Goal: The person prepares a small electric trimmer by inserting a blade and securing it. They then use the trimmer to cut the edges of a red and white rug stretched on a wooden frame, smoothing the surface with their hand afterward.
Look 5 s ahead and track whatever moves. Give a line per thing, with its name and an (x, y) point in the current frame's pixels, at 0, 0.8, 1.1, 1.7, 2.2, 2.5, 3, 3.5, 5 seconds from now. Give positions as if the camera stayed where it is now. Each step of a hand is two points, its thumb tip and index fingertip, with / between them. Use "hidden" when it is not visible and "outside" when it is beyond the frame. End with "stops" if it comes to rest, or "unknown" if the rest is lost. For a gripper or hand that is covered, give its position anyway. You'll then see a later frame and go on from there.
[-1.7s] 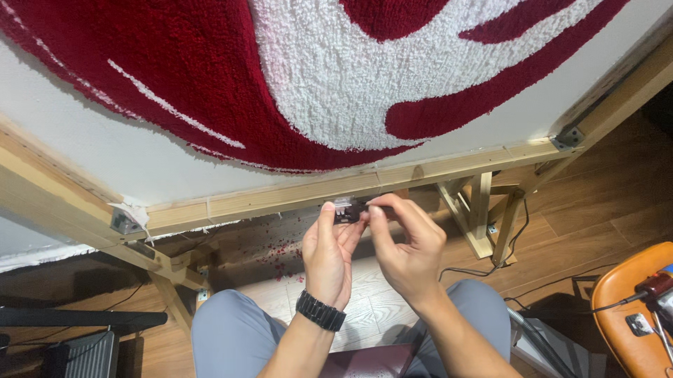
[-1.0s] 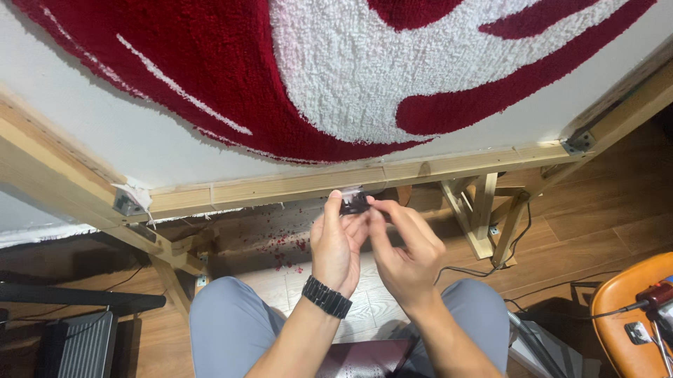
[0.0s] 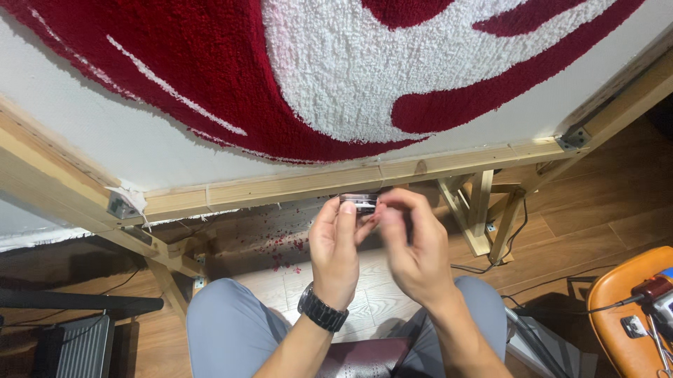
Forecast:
black and white trimmer blade head: (359, 202) (384, 222) (385, 222) (384, 225) (383, 231) (386, 226) (380, 214) (380, 213) (405, 212)
small black cleaning brush: hidden hidden hidden hidden hidden hidden (422, 231) (424, 219) (470, 221)
left hand: (348, 204)/(362, 198) (378, 234)/(382, 214) (380, 234)/(383, 214) (379, 233)/(381, 219) (377, 241)/(381, 223) (381, 236)/(381, 218) (383, 220)/(384, 201) (385, 219)/(383, 197) (401, 199)/(417, 193)
right hand: (387, 211)/(381, 201) (399, 232)/(400, 223) (397, 231)/(401, 224) (395, 233)/(400, 215) (399, 243)/(400, 221) (398, 232)/(400, 218) (411, 197)/(394, 210) (400, 198)/(403, 218) (485, 197)/(452, 201)

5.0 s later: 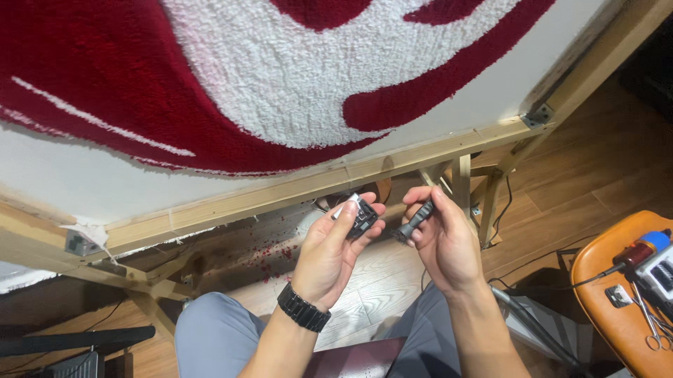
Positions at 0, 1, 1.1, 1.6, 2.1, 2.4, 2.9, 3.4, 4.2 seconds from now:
black and white trimmer blade head: (359, 216) (444, 199) (450, 196) (446, 202) (418, 210) (418, 218) (414, 156) (356, 115) (370, 117)
corded electric trimmer with blue grip: (643, 251) (643, 251) (643, 251) (643, 251) outside outside (468, 134) (339, 153) (321, 178)
small black cleaning brush: (416, 220) (576, 218) hidden hidden hidden hidden (629, 291) stops
left hand: (351, 204)/(371, 195) (453, 179)/(458, 182) (458, 173)/(463, 181) (451, 185)/(459, 195) (419, 191)/(429, 204) (423, 201)/(425, 207) (415, 159)/(423, 147) (362, 141)/(366, 135) (330, 172)/(335, 161)
right hand: (437, 191)/(406, 198) (568, 227)/(573, 227) (600, 241)/(602, 241) (636, 228)/(628, 228) (618, 228)/(641, 241) (655, 231)/(657, 240) (475, 160)/(453, 159) (377, 159)/(362, 141) (381, 113)/(365, 111)

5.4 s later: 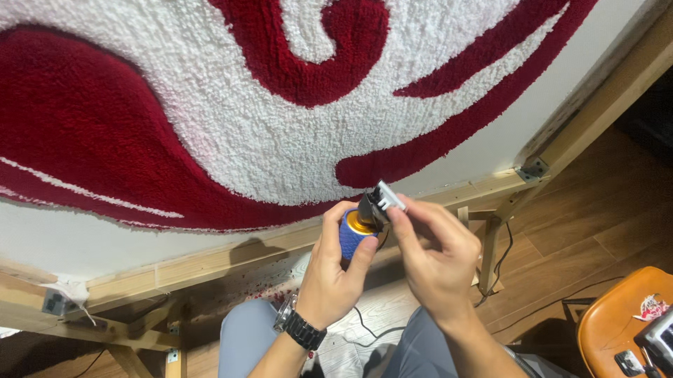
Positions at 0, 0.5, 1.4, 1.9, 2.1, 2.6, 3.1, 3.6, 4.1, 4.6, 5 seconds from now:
black and white trimmer blade head: (386, 201) (389, 217) (387, 223) (395, 213) (392, 210) (376, 200) (350, 202) (303, 202) (269, 215) (258, 207) (269, 203)
corded electric trimmer with blue grip: (357, 233) (367, 243) (367, 246) (378, 241) (379, 239) (369, 255) (359, 245) (329, 259) (304, 265) (288, 264) (292, 256)
left hand: (371, 239)/(359, 208) (379, 255)/(372, 217) (378, 258)/(373, 222) (390, 249)/(383, 218) (391, 245)/(384, 220) (368, 226)/(375, 213) (375, 238)/(342, 211) (322, 227)/(317, 217) (293, 246)/(307, 248) (276, 248)/(292, 241) (281, 255)/(288, 241)
right hand: (394, 211)/(396, 199) (401, 241)/(400, 225) (398, 248)/(390, 211) (406, 235)/(399, 202) (402, 230)/(395, 202) (398, 235)/(383, 205) (351, 269)/(348, 238) (349, 272)/(317, 265) (322, 268)/(297, 277) (301, 281)/(274, 264) (299, 278)/(288, 255)

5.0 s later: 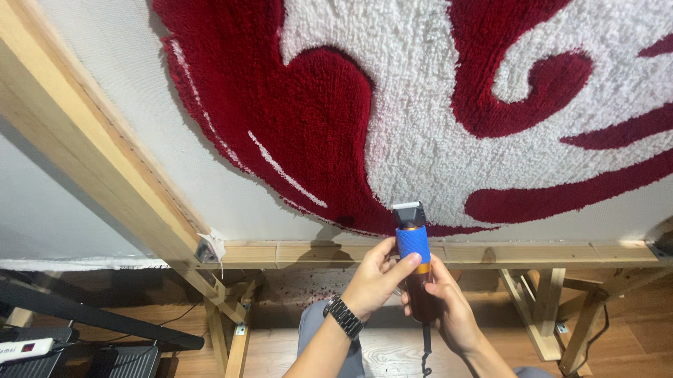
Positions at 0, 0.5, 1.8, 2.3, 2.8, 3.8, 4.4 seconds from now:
black and white trimmer blade head: (408, 210) (392, 215) (443, 205) (438, 197) (434, 180) (460, 186) (465, 189)
corded electric trimmer with blue grip: (416, 262) (404, 265) (432, 247) (429, 240) (427, 226) (449, 232) (453, 235)
left hand: (417, 258)/(419, 248) (401, 252)/(405, 256) (402, 107)/(408, 70) (394, 178)/(414, 150) (364, 166)/(383, 138) (379, 97)/(394, 38) (399, 164)/(428, 139)
right hand: (424, 284)/(409, 261) (412, 284)/(394, 261) (415, 241)/(425, 244) (411, 238)/(422, 237) (406, 223)/(421, 223) (428, 231)/(442, 231) (431, 234)/(445, 236)

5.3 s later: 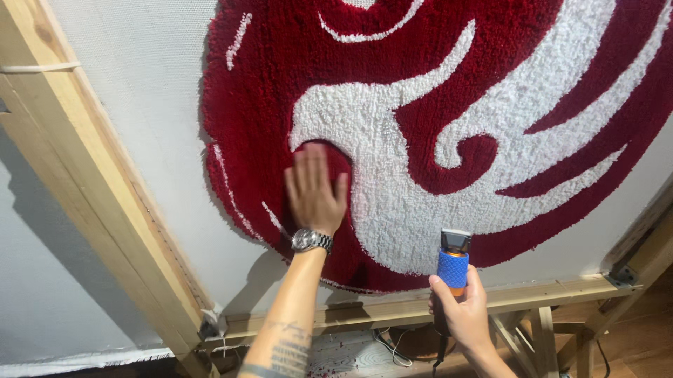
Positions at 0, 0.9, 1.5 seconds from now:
black and white trimmer blade head: (455, 237) (440, 239) (427, 239)
corded electric trimmer with blue grip: (451, 277) (439, 279) (427, 280)
left hand: (347, 177)/(318, 147) (356, 238)/(363, 226) (347, 190)/(340, 188)
right hand: (434, 278)/(446, 280) (420, 281)/(433, 281) (407, 281)/(420, 279)

